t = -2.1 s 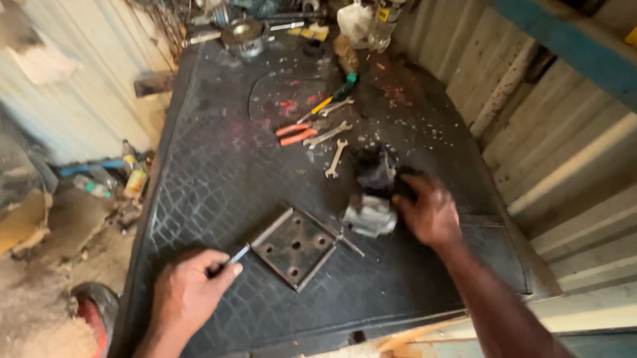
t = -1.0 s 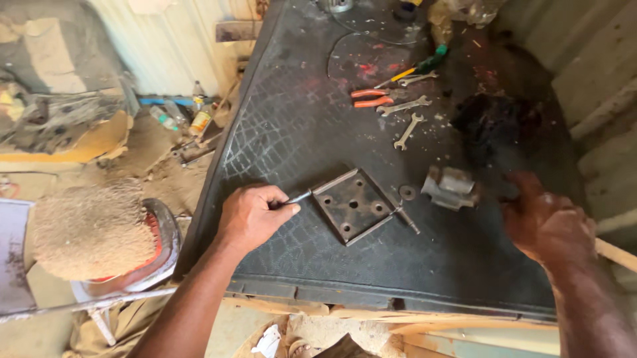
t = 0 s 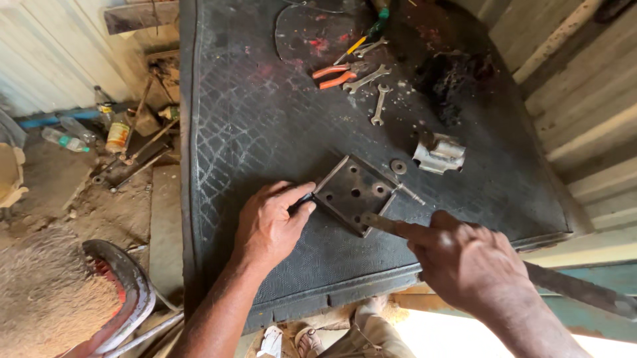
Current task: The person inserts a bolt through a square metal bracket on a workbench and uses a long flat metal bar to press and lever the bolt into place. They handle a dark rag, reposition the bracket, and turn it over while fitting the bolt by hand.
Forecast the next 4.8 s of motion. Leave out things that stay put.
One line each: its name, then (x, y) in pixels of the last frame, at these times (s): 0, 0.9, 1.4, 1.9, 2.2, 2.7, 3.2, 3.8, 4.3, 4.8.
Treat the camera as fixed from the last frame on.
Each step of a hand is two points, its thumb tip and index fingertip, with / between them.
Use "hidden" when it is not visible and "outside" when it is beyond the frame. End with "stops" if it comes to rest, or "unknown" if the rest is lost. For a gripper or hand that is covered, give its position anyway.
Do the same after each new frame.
long flat metal bar: (518, 267) (466, 227) (490, 245) (504, 254) (473, 229) (456, 240) (458, 241) (471, 246) (471, 244) (456, 241)
right hand: (420, 245)/(400, 231) (380, 216)/(360, 192) (410, 228)/(391, 211) (422, 226)/(403, 204) (397, 208)/(385, 197) (388, 226)/(373, 206) (392, 220)/(368, 203) (398, 211)/(390, 193) (397, 214)/(392, 198) (376, 203)/(363, 193)

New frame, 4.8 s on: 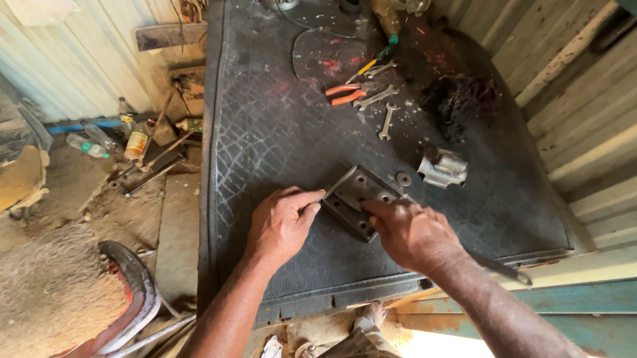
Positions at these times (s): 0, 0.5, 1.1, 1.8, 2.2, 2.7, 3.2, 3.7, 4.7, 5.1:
long flat metal bar: (453, 247) (472, 251) (469, 251) (514, 178) (515, 143) (467, 162) (462, 156) (485, 167) (475, 179) (483, 152)
right hand: (377, 208)/(366, 199) (392, 211)/(387, 191) (439, 235)/(433, 228) (443, 209)/(442, 204) (411, 191)/(417, 187) (392, 189)/(385, 184) (395, 188)/(390, 185) (403, 190)/(398, 183) stops

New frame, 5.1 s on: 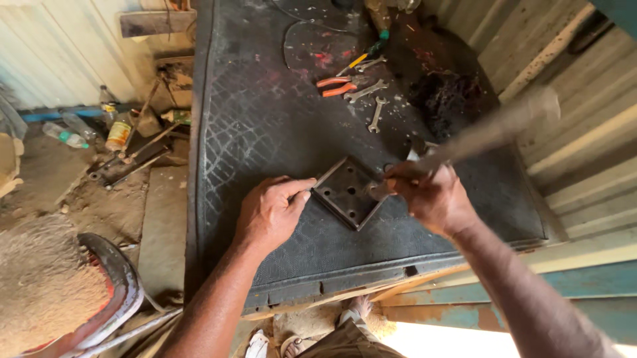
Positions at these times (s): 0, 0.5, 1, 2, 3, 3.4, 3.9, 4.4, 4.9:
long flat metal bar: (468, 142) (465, 145) (463, 132) (476, 145) (418, 107) (408, 108) (416, 131) (419, 132) (415, 144)
right hand: (390, 180)/(386, 172) (387, 179)/(387, 170) (388, 179)/(387, 171) (388, 184)/(382, 180) (354, 162)/(349, 156) (357, 160)/(352, 154) (361, 161)/(358, 153) (363, 162)/(362, 155) (353, 170)/(349, 161)

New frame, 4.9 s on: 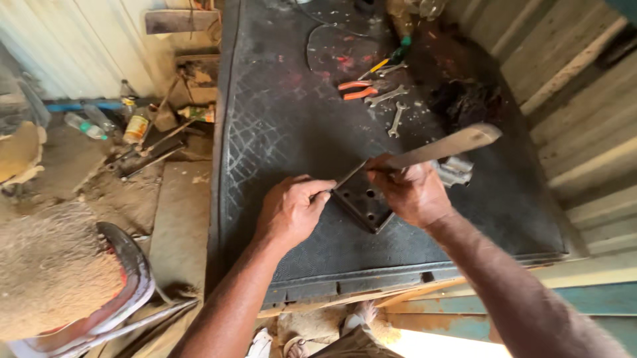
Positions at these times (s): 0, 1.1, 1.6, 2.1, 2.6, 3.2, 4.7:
long flat metal bar: (438, 150) (399, 123) (394, 107) (451, 155) (404, 123) (430, 123) (472, 126)
right hand: (373, 173)/(370, 163) (353, 186)/(348, 180) (350, 182)/(348, 180) (352, 183)/(352, 182) (360, 170)/(361, 163) (363, 180)/(364, 175) (379, 183)/(375, 177)

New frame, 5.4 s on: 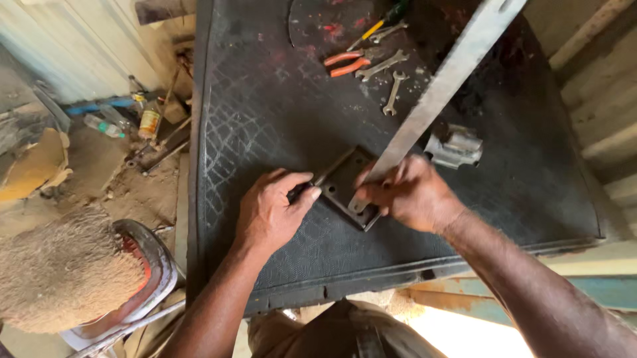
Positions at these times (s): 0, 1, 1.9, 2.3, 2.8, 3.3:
long flat metal bar: (433, 99) (406, 98) (456, 114) (467, 108) (463, 107) (436, 107)
right hand: (363, 193)/(362, 188) (361, 189)/(360, 186) (374, 195)/(372, 195) (375, 187)/(373, 186) (374, 179)/(372, 173) (367, 176)/(365, 178)

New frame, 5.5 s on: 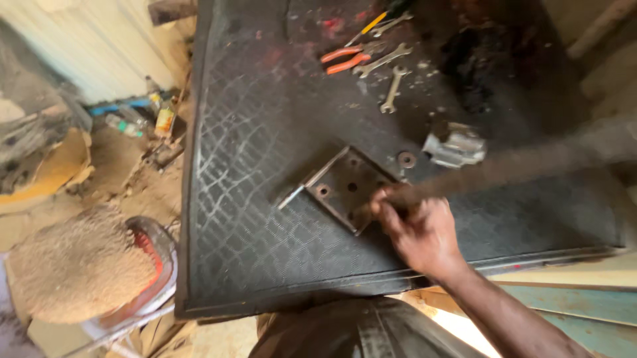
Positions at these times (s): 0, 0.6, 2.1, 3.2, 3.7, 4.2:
long flat metal bar: (508, 167) (505, 135) (434, 105) (381, 103) (416, 91) (419, 114)
right hand: (382, 206)/(377, 207) (386, 198)/(378, 195) (363, 185)/(362, 184) (350, 201)/(350, 200) (357, 181)/(353, 180) (359, 190)/(358, 189)

